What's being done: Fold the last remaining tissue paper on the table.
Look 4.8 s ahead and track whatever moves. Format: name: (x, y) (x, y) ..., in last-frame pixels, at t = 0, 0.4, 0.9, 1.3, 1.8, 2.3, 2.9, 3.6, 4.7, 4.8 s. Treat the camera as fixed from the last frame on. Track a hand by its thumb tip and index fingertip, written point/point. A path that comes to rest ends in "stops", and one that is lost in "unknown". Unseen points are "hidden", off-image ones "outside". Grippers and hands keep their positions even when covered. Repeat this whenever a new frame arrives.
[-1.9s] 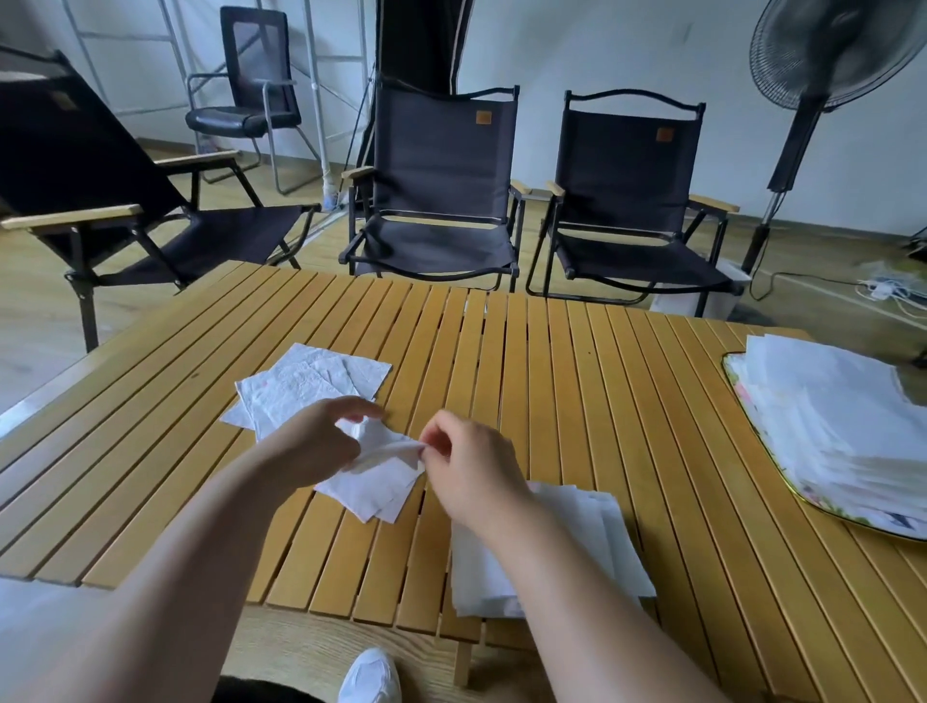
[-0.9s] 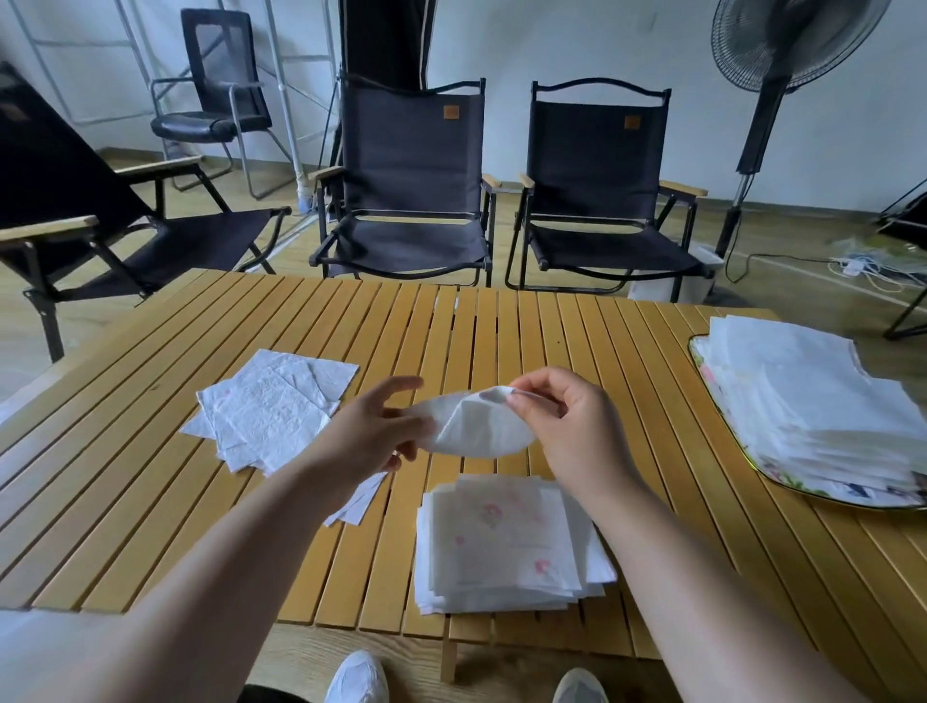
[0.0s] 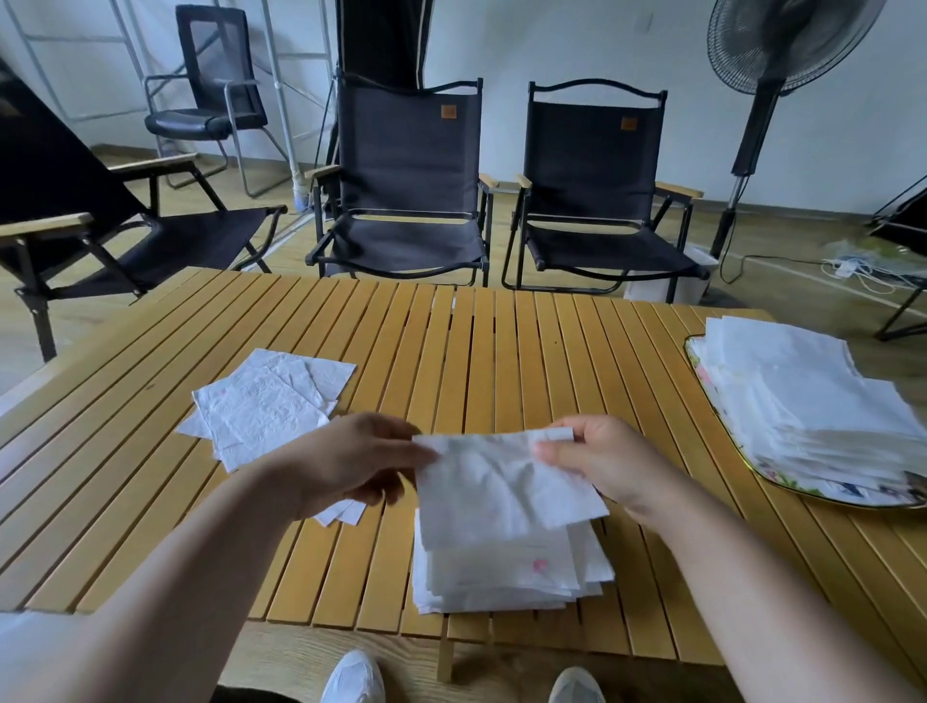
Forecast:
white tissue paper: (501, 484) (508, 530) (494, 546) (494, 546) (494, 546) hidden hidden hidden hidden hidden
white tissue paper: (342, 512) (342, 512) (307, 467) (367, 450) (474, 452) (513, 538) (504, 522) (459, 545) stops
white tissue paper: (258, 415) (258, 415) (258, 415) (258, 415) (258, 415) (258, 415) (258, 415) (277, 420) (388, 455) (383, 457)
large white tissue paper: (327, 375) (327, 375) (327, 375) (327, 375) (327, 375) (327, 375) (327, 375) (326, 377) (413, 401) (408, 400)
left hand: (434, 452)/(430, 469) (418, 469)/(407, 499) (261, 442)/(267, 448) (369, 422)/(376, 422) (455, 433)/(439, 452) (464, 505)/(459, 531) (490, 478)/(477, 468) (242, 449)/(277, 420) (367, 450)/(374, 445) (358, 444)/(366, 438)
right hand: (527, 445)/(532, 455) (529, 478)/(551, 456) (343, 493)/(347, 472) (407, 429)/(403, 436) (511, 416)/(506, 420) (550, 531)/(553, 479) (538, 480)/(545, 487) (412, 437)/(414, 427) (401, 501)/(422, 458) (395, 494)/(417, 453)

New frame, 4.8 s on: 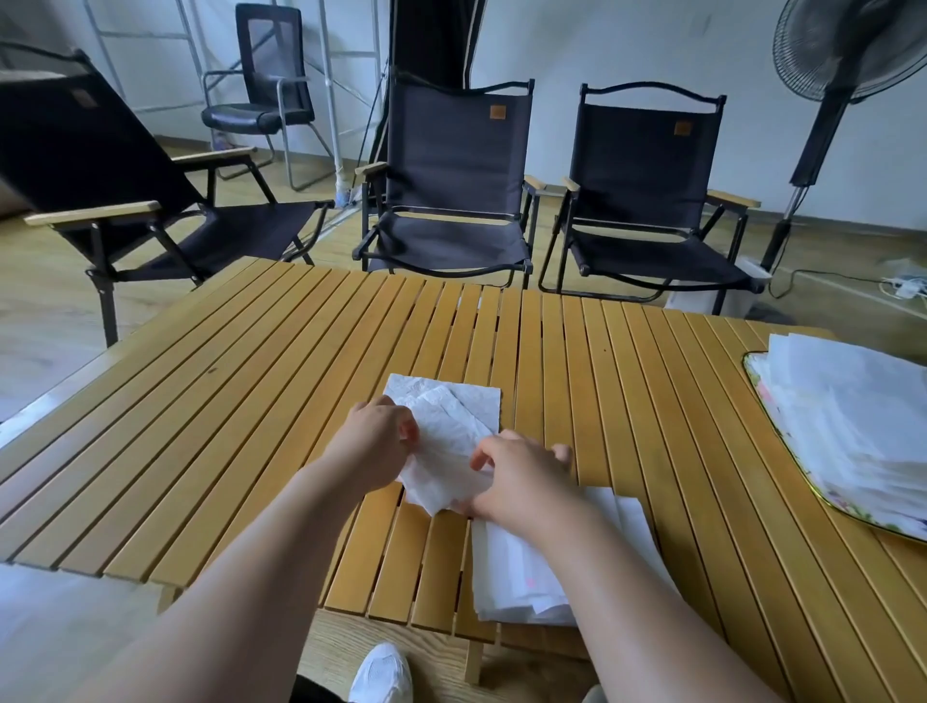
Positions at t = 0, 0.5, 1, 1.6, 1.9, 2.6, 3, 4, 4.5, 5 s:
white tissue paper: (442, 457) (435, 461) (532, 423) (607, 549) (607, 549) (607, 549) (607, 549) hidden hidden hidden
white tissue paper: hidden hidden (447, 471) (447, 471) (406, 455) (406, 464) (424, 464) (572, 540) (592, 535) (592, 535)
white tissue paper: hidden hidden hidden hidden hidden hidden hidden (420, 425) (419, 445) (456, 439)
large white tissue paper: (475, 401) (443, 404) stops
left hand: (410, 441)/(418, 435) (387, 441)/(416, 424) (452, 396)/(447, 406) (410, 445)/(424, 447) (347, 452)/(363, 437) (363, 493)/(397, 411) (399, 439)/(410, 434) (528, 493)/(516, 516) (373, 490)/(393, 437) (422, 425)/(415, 437)
right hand: (448, 493)/(469, 454) (506, 465)/(472, 450) (580, 403)/(583, 425) (567, 468)/(586, 448) (429, 494)/(430, 464) (462, 463)/(445, 462) (423, 477)/(436, 443) (604, 514)/(623, 516) (432, 502)/(440, 467) (488, 413)/(488, 424)

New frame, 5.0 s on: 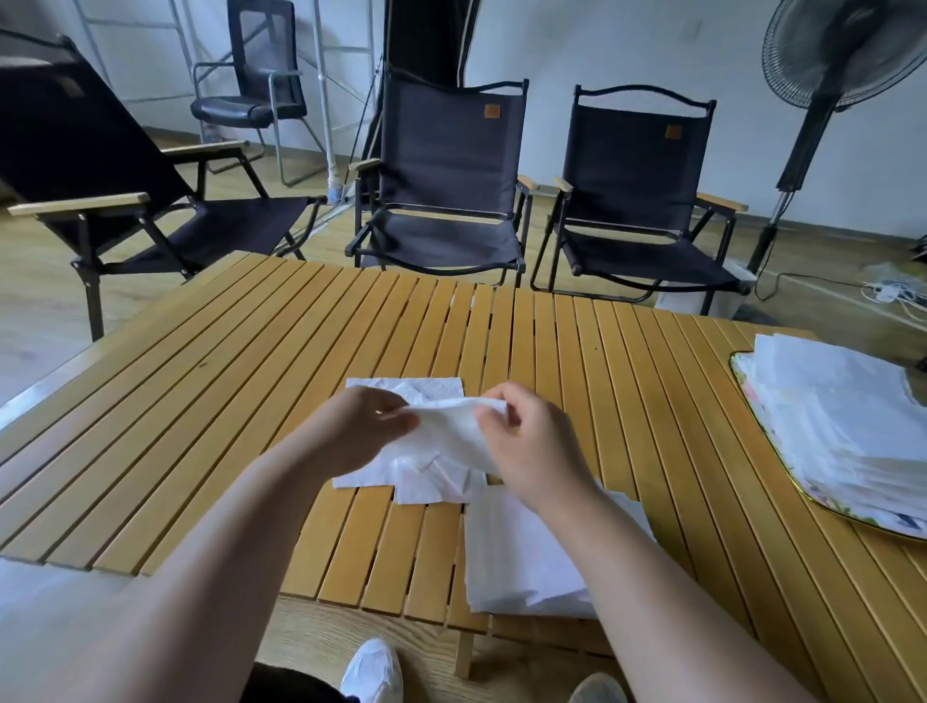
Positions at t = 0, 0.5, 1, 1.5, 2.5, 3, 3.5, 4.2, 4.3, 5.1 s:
white tissue paper: (452, 432) (592, 498) (570, 538) (570, 538) hidden hidden hidden hidden hidden hidden
white tissue paper: hidden (407, 415) (425, 436) (424, 439) (593, 460) (586, 534) (586, 534) (586, 534) (586, 534) hidden
white tissue paper: hidden hidden (450, 488) (450, 488) (450, 488) (450, 488) (431, 458) (497, 418) (505, 422) (583, 534)
left hand: (416, 419)/(409, 431) (531, 464)/(505, 489) (372, 437)/(399, 408) (391, 439)/(403, 435) (516, 442)/(497, 471) (436, 437)/(449, 429) (425, 440)/(421, 411) (467, 382)/(469, 378) (475, 382)/(477, 378) (516, 479)/(504, 491)
right hand: (482, 408)/(482, 419) (618, 433)/(620, 475) (521, 452)/(533, 432) (456, 458)/(458, 437) (589, 418)/(603, 452) (559, 447)/(571, 459) (472, 437)/(470, 447) (527, 412)/(523, 398) (518, 410)/(519, 405) (593, 522)/(610, 514)

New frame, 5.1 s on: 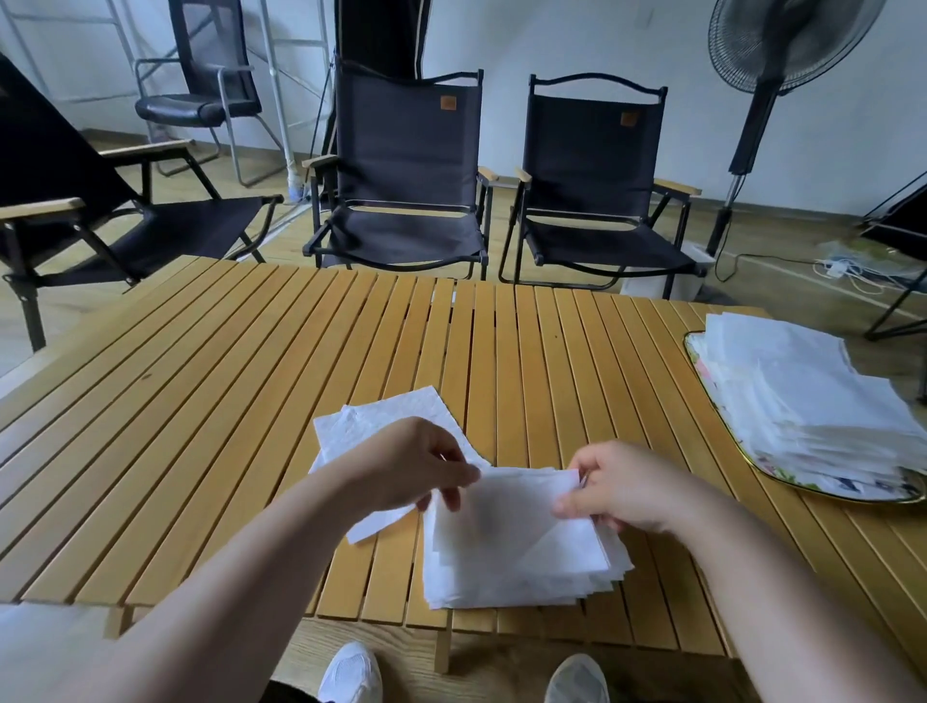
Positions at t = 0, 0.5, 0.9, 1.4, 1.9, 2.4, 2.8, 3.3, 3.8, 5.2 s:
white tissue paper: (519, 522) (491, 531) (491, 531) (491, 531) hidden hidden hidden hidden hidden hidden
white tissue paper: hidden (411, 441) (424, 432) (469, 399) (522, 526) (514, 531) (514, 531) (514, 531) (514, 531) hidden
large white tissue paper: (384, 428) (384, 428) (384, 428) (384, 428) (384, 428) (418, 426) (432, 409) (480, 412) (507, 434) (552, 520)
white tissue paper: hidden hidden hidden hidden hidden (397, 466) (397, 466) (397, 466) (397, 466) (382, 440)
left hand: (470, 471)/(459, 484) (400, 465)/(375, 447) (387, 418)/(388, 416) (425, 380)/(427, 387) (461, 489)/(456, 502) (395, 467)/(392, 462) (392, 382)/(391, 400) (436, 378)/(423, 337) (452, 399)/(463, 380) (361, 440)/(358, 435)
right hand: (549, 508)/(566, 499) (445, 451)/(459, 440) (450, 446)/(459, 404) (493, 396)/(498, 403) (534, 468)/(550, 463) (484, 438)/(475, 421) (470, 412)/(476, 404) (530, 384)/(550, 350) (561, 403)/(554, 381) (413, 447)/(407, 437)

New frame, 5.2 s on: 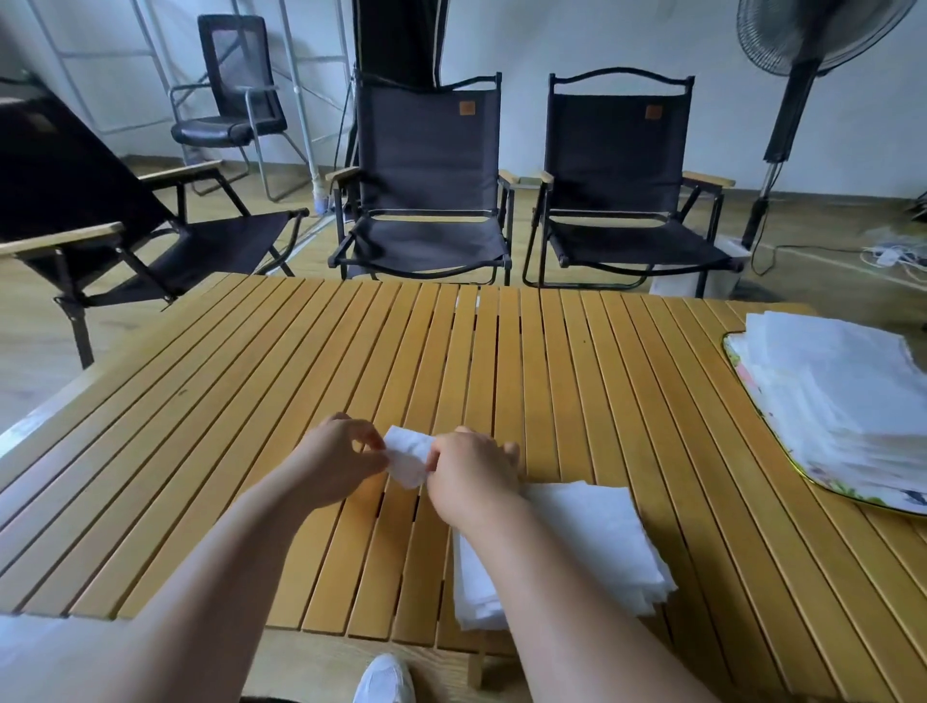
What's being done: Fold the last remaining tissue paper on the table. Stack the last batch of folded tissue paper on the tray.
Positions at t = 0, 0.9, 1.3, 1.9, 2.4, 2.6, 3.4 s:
stack of folded white tissues: (577, 558) (577, 558) (577, 558) (577, 554) (852, 369) outside (766, 369)
white tissue paper: (408, 455) (562, 520) (562, 543) hidden hidden hidden hidden
left hand: (388, 455)/(385, 448) (519, 495)/(513, 524) (521, 516)/(488, 521) (542, 549)/(512, 521) (764, 371)/(719, 380) (844, 311)/(852, 328) (710, 334)/(636, 352)
right hand: (440, 461)/(434, 451) (570, 467)/(577, 481) (558, 504)/(585, 488) (571, 540)/(597, 499) (809, 361)/(858, 333) (922, 300)/outside (762, 343)/(748, 379)

